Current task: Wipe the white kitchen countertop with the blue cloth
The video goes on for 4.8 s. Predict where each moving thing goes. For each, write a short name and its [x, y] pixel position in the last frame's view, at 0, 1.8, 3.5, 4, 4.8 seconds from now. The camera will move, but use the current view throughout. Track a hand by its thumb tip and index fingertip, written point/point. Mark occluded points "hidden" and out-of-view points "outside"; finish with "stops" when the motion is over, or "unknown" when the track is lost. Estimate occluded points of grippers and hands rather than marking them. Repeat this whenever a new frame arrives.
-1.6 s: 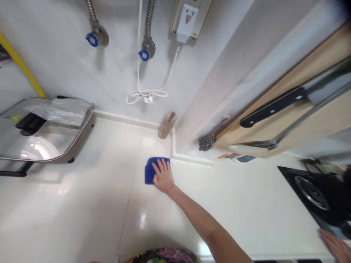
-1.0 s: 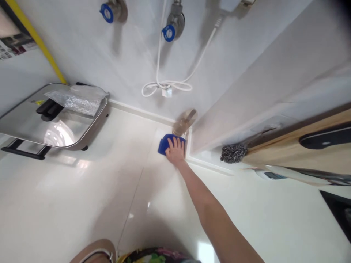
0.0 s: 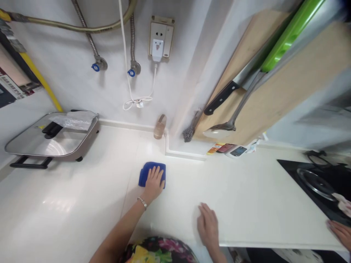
blue cloth: [152, 175] [148, 153] [144, 138] [142, 145] [157, 193]
left hand: [162, 180]/[163, 171] [157, 159]/[157, 150] [151, 140]/[150, 133] [150, 146]/[147, 139] [166, 198]/[167, 183]

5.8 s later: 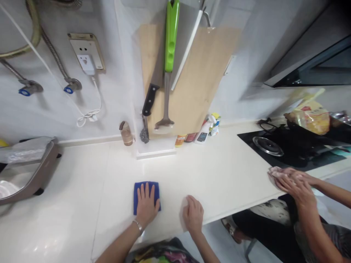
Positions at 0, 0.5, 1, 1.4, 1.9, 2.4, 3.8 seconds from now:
blue cloth: [147, 197] [163, 185] [164, 187] [176, 187] [201, 166] [202, 153] [190, 150]
left hand: [157, 199]/[154, 185] [166, 185]/[163, 173] [102, 195]/[92, 191] [101, 192]/[91, 191] [105, 190]/[94, 190] [105, 187]/[96, 191] [105, 187]/[95, 190]
right hand: [189, 207]/[186, 198] [191, 209]/[188, 198] [155, 190]/[155, 179] [171, 191]/[168, 180] [196, 167]/[197, 159] [196, 151]/[200, 147] [185, 151]/[184, 145]

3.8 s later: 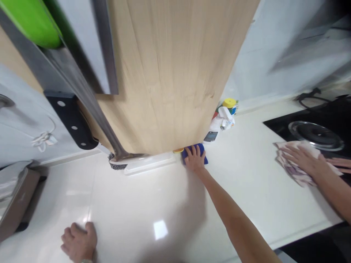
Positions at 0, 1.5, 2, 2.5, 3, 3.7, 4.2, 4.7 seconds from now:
blue cloth: [194, 155] [190, 209] [190, 174] [188, 166] [183, 203] [113, 211] [114, 173] [115, 174]
right hand: [187, 157]/[187, 148] [185, 215]/[181, 199] [185, 177]/[184, 166] [184, 170]/[181, 159] [179, 208]/[177, 192] [108, 223]/[104, 207] [108, 180]/[109, 169] [108, 182]/[108, 170]

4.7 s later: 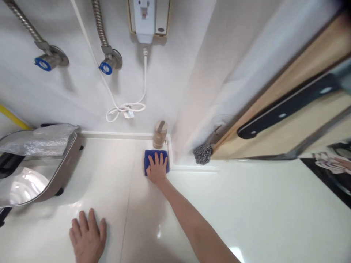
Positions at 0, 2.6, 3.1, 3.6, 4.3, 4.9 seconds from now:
blue cloth: [156, 162] [239, 198] [199, 192] [155, 181] [157, 161] [146, 208]
right hand: [148, 168]/[150, 156] [231, 201]/[230, 188] [194, 195]/[194, 182] [148, 190]/[147, 175] [151, 166]/[151, 155] [152, 227]/[149, 210]

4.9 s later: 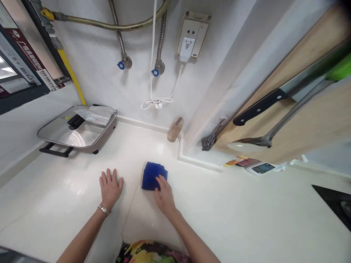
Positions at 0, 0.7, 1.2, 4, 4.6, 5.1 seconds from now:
blue cloth: [155, 177] [156, 177] [157, 177] [157, 141] [156, 141] [157, 172]
left hand: [121, 179]/[115, 171] [162, 172]/[163, 169] [158, 169]/[159, 162] [165, 146]/[164, 138] [165, 146]/[164, 138] [167, 184]/[168, 171]
right hand: [157, 190]/[156, 179] [206, 236]/[203, 222] [206, 237]/[204, 223] unknown

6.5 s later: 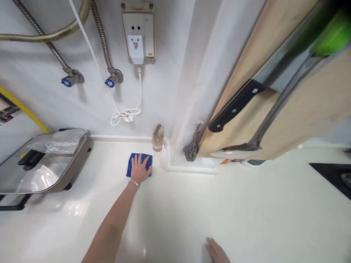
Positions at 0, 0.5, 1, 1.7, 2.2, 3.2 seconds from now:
blue cloth: [140, 165] [141, 152] [144, 174] [187, 219] [187, 215] [250, 198]
left hand: [150, 166]/[148, 157] [151, 153]/[149, 145] [156, 177]/[153, 165] [157, 208]/[152, 192] [122, 222]/[112, 209] [134, 223]/[124, 212]

